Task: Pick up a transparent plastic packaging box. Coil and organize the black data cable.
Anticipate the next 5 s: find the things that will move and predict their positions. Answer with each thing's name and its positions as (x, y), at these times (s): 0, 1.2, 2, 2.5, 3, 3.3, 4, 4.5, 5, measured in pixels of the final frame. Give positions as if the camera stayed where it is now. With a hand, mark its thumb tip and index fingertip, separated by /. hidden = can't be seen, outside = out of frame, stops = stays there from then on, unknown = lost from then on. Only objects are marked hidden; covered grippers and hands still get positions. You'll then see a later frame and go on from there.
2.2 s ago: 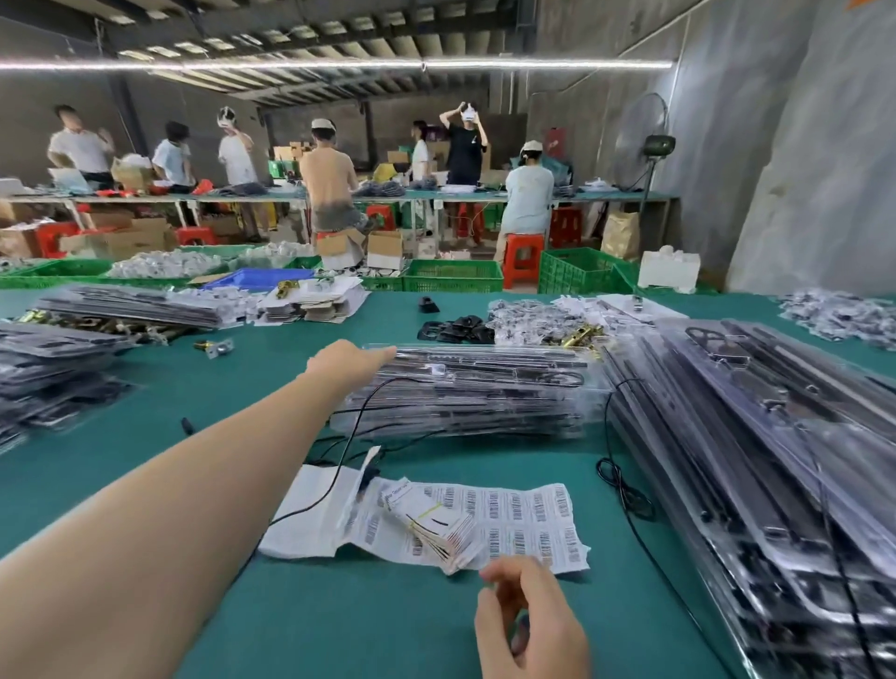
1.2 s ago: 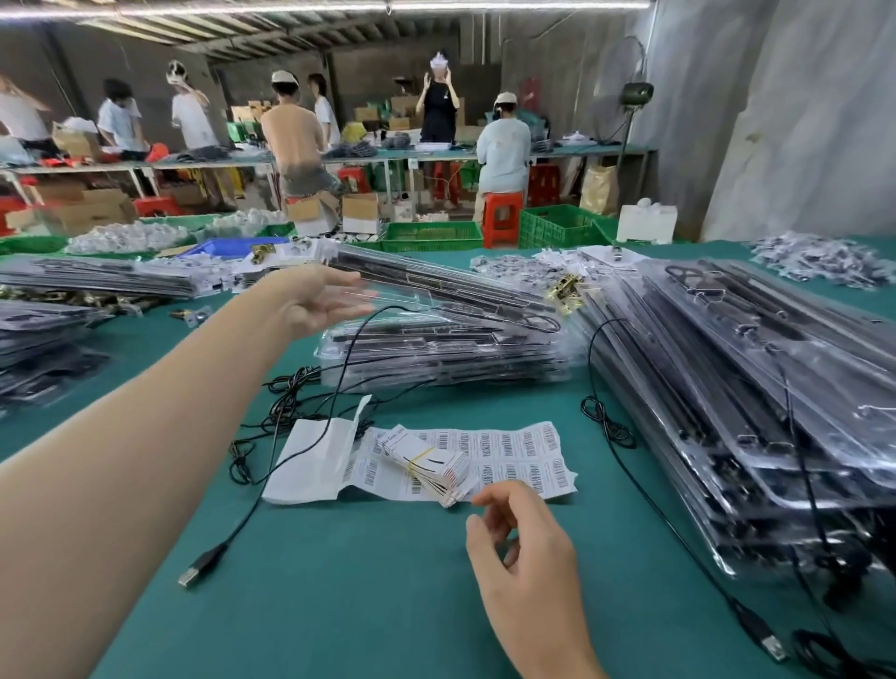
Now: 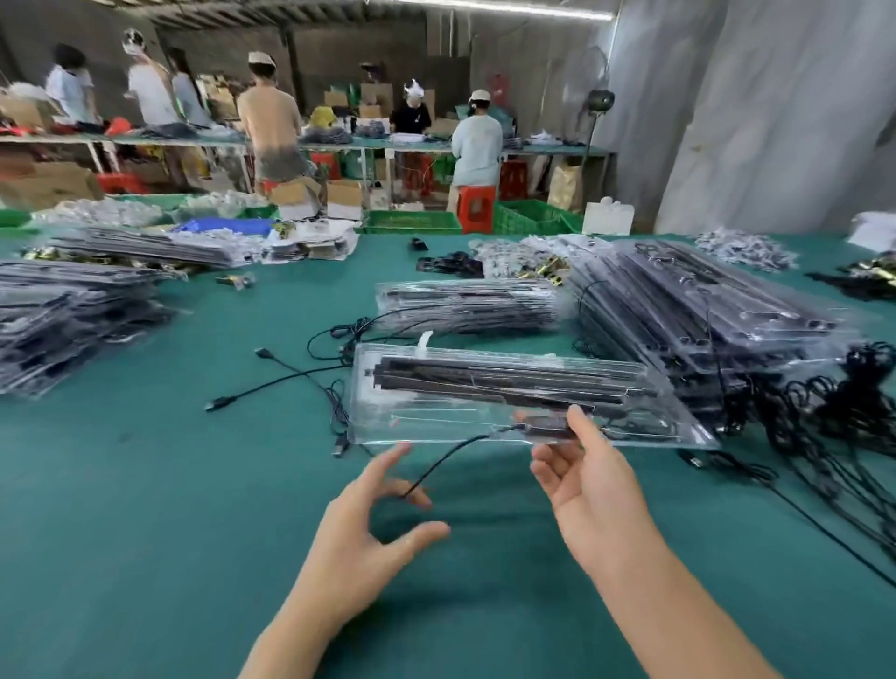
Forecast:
transparent plastic packaging box: (521, 399) (549, 425) stops
black USB data cable: (414, 483) (434, 433) (448, 520) (482, 412) (474, 449) (467, 441) (468, 436) (468, 422) (479, 420)
left hand: (438, 521)/(426, 451) (400, 432)/(401, 427) (434, 424)/(399, 447) (392, 347)/(379, 361) (447, 401)/(453, 395) (425, 392)/(445, 440) (455, 439)/(444, 435) (458, 414)/(450, 404) (474, 428)/(463, 421)
right hand: (563, 408)/(554, 420) (571, 514)/(568, 519) (477, 484)/(466, 430) (471, 484)/(437, 462) (466, 448)/(463, 458) (470, 444)/(463, 446) (481, 433)/(471, 451) (467, 449)/(446, 481) (460, 456)/(452, 479)

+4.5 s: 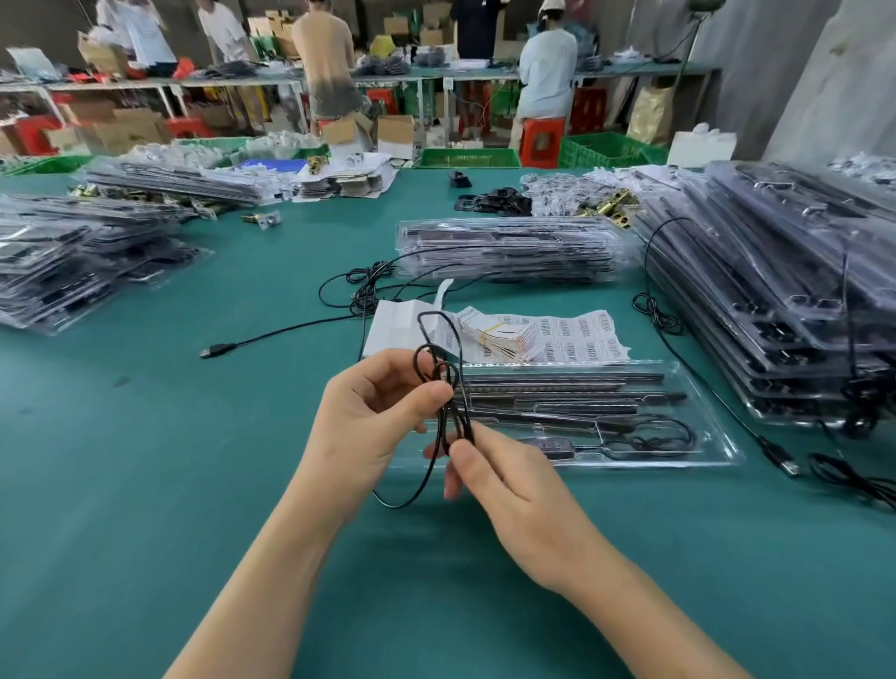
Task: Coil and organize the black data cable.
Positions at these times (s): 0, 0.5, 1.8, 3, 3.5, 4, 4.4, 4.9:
black USB data cable: (448, 403) (468, 401) (515, 390) (466, 408) (466, 405) (446, 408) (385, 379) (409, 400)
left hand: (448, 387)/(442, 372) (472, 406)/(459, 395) (486, 460)/(492, 422) (463, 408)/(429, 413) (477, 471)/(465, 458) (462, 412)/(455, 421) (349, 347)/(356, 364) (377, 358)/(371, 378)
right hand: (458, 434)/(436, 467) (453, 439)/(443, 466) (518, 392)/(494, 419) (481, 419)/(473, 455) (481, 419)/(468, 452) (472, 433)/(451, 382) (497, 433)/(461, 390) (517, 414)/(474, 412)

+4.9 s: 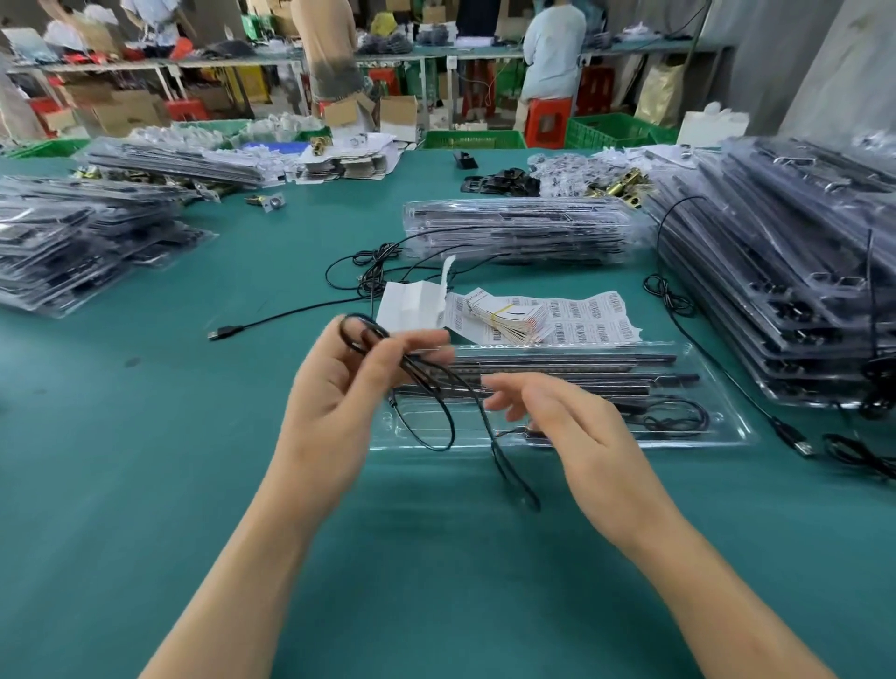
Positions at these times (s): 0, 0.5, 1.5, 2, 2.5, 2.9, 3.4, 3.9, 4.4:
black USB data cable: (423, 378) (475, 393) (486, 410) (478, 431) (460, 441) (449, 431) (464, 389) (476, 390) (481, 407)
left hand: (390, 335)/(384, 356) (477, 373)/(447, 342) (477, 399)/(511, 395) (483, 418)/(500, 387) (486, 479)/(444, 432) (476, 447)/(428, 431) (467, 379)/(454, 409) (485, 392)/(483, 406) (487, 419)/(455, 436)
right hand: (531, 393)/(487, 390) (472, 414)/(455, 459) (501, 405)/(502, 453) (484, 429)/(477, 452) (488, 441)/(485, 462) (498, 424)/(485, 420) (499, 410)/(474, 404) (504, 400)/(492, 432) (509, 394)/(498, 427)

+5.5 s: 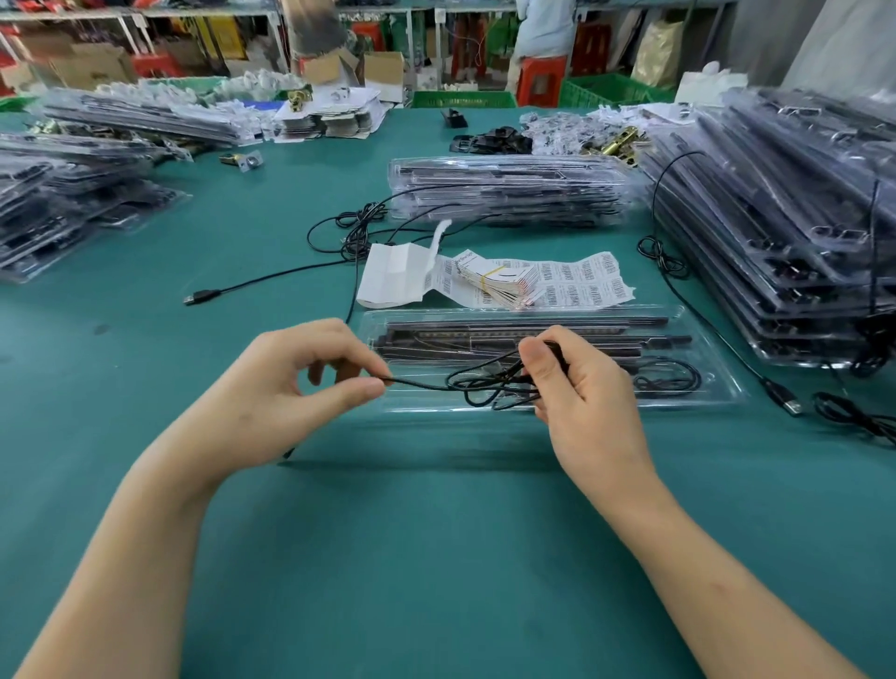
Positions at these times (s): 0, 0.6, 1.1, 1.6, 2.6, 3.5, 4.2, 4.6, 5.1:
black USB data cable: (501, 378) (497, 383) (498, 385) (507, 386) (517, 367) (496, 366) (508, 370) (507, 371) (515, 379)
left hand: (384, 385)/(388, 385) (322, 315)/(314, 361) (408, 344)/(450, 349) (493, 371)/(507, 355) (511, 377)/(504, 388) (510, 365)/(492, 364) (451, 363)/(469, 373) (478, 368)/(482, 372) (515, 452)/(510, 323)
right hand: (529, 333)/(535, 381) (514, 343)/(532, 393) (514, 345)/(530, 393) (510, 347)/(521, 394) (554, 335)/(540, 384) (532, 340)/(528, 391) (549, 334)/(550, 395) (540, 337)/(539, 395) (535, 336)/(531, 385)

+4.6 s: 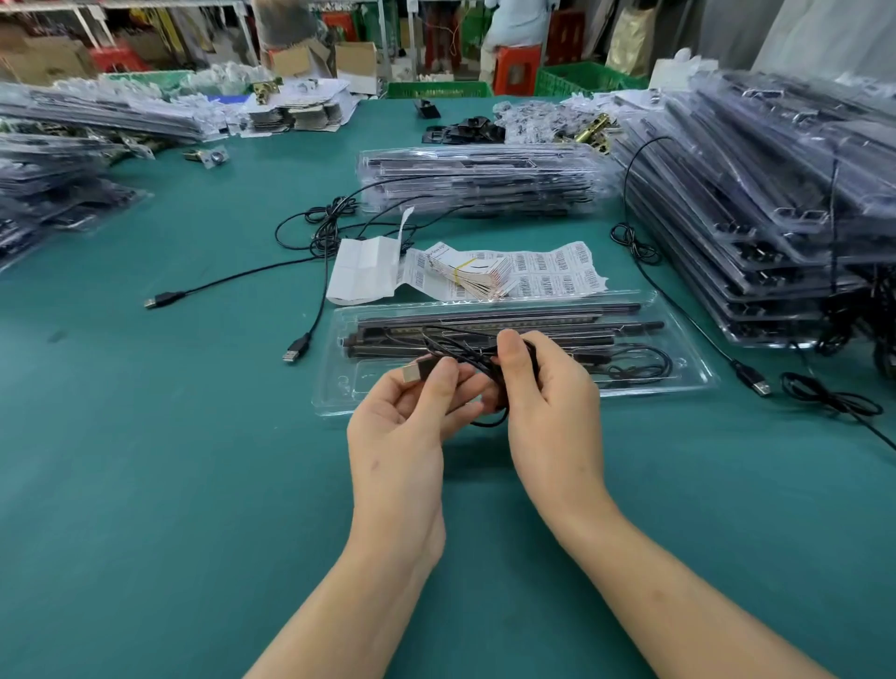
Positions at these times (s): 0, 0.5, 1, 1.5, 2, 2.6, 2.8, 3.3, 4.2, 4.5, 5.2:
black USB data cable: (476, 364) (485, 372) (472, 378) (466, 381) (453, 382) (446, 399) (447, 393) (448, 394) (444, 391) (443, 391) (432, 397)
left hand: (446, 363)/(452, 366) (488, 445)/(478, 315) (506, 438)/(467, 357) (475, 395)/(456, 370) (452, 383)/(442, 378) (448, 402)/(411, 417) (432, 393)/(402, 404) (436, 390)/(399, 406) (431, 379)/(402, 406) (433, 375)/(403, 400) (424, 373)/(435, 427)
right hand: (508, 328)/(508, 387) (504, 327)/(501, 378) (485, 340)/(481, 387) (480, 349)/(478, 390) (449, 393)/(465, 397) (453, 396)/(468, 416) (490, 358)/(465, 363) (466, 376)/(458, 398) (449, 388)/(430, 368) (448, 388)/(442, 374) (448, 383)/(462, 398)

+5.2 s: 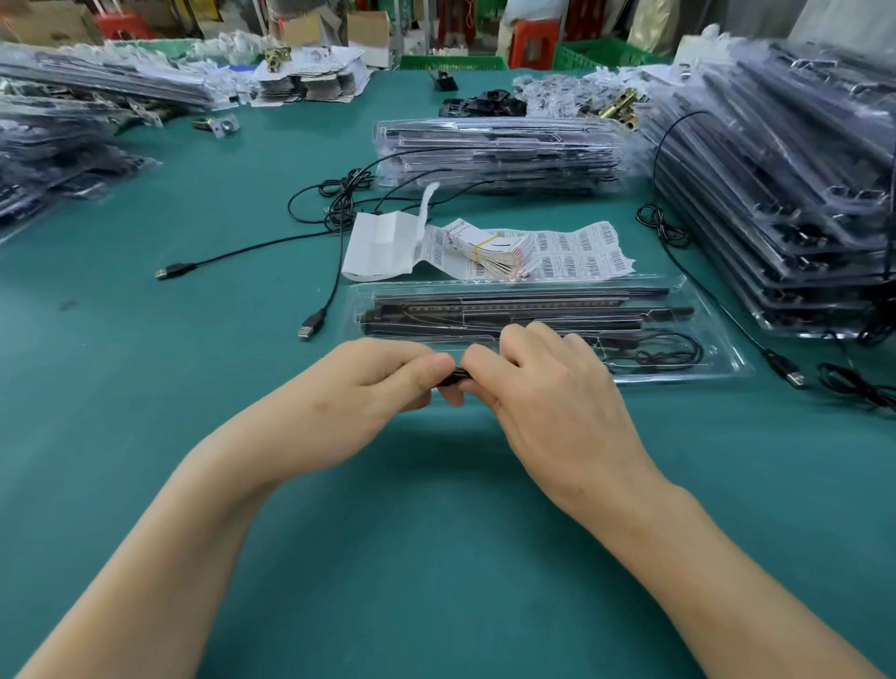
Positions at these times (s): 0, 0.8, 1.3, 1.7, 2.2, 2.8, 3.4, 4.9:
black USB data cable: (456, 377) (473, 377) (460, 390) (452, 405) (432, 412) (427, 397) (427, 381) (447, 396)
left hand: (451, 351)/(459, 408) (477, 379)/(445, 388) (455, 394)/(433, 406) (441, 418)/(439, 379) (371, 385)/(373, 360) (363, 366)/(353, 372) (363, 365)/(352, 373) (413, 372)/(410, 371)
right hand: (474, 363)/(485, 380) (474, 377)/(477, 402) (466, 390)/(482, 398) (476, 401)/(495, 417) (449, 413)/(472, 431) (447, 408)/(468, 427) (455, 397)/(453, 397) (450, 427)/(479, 415)

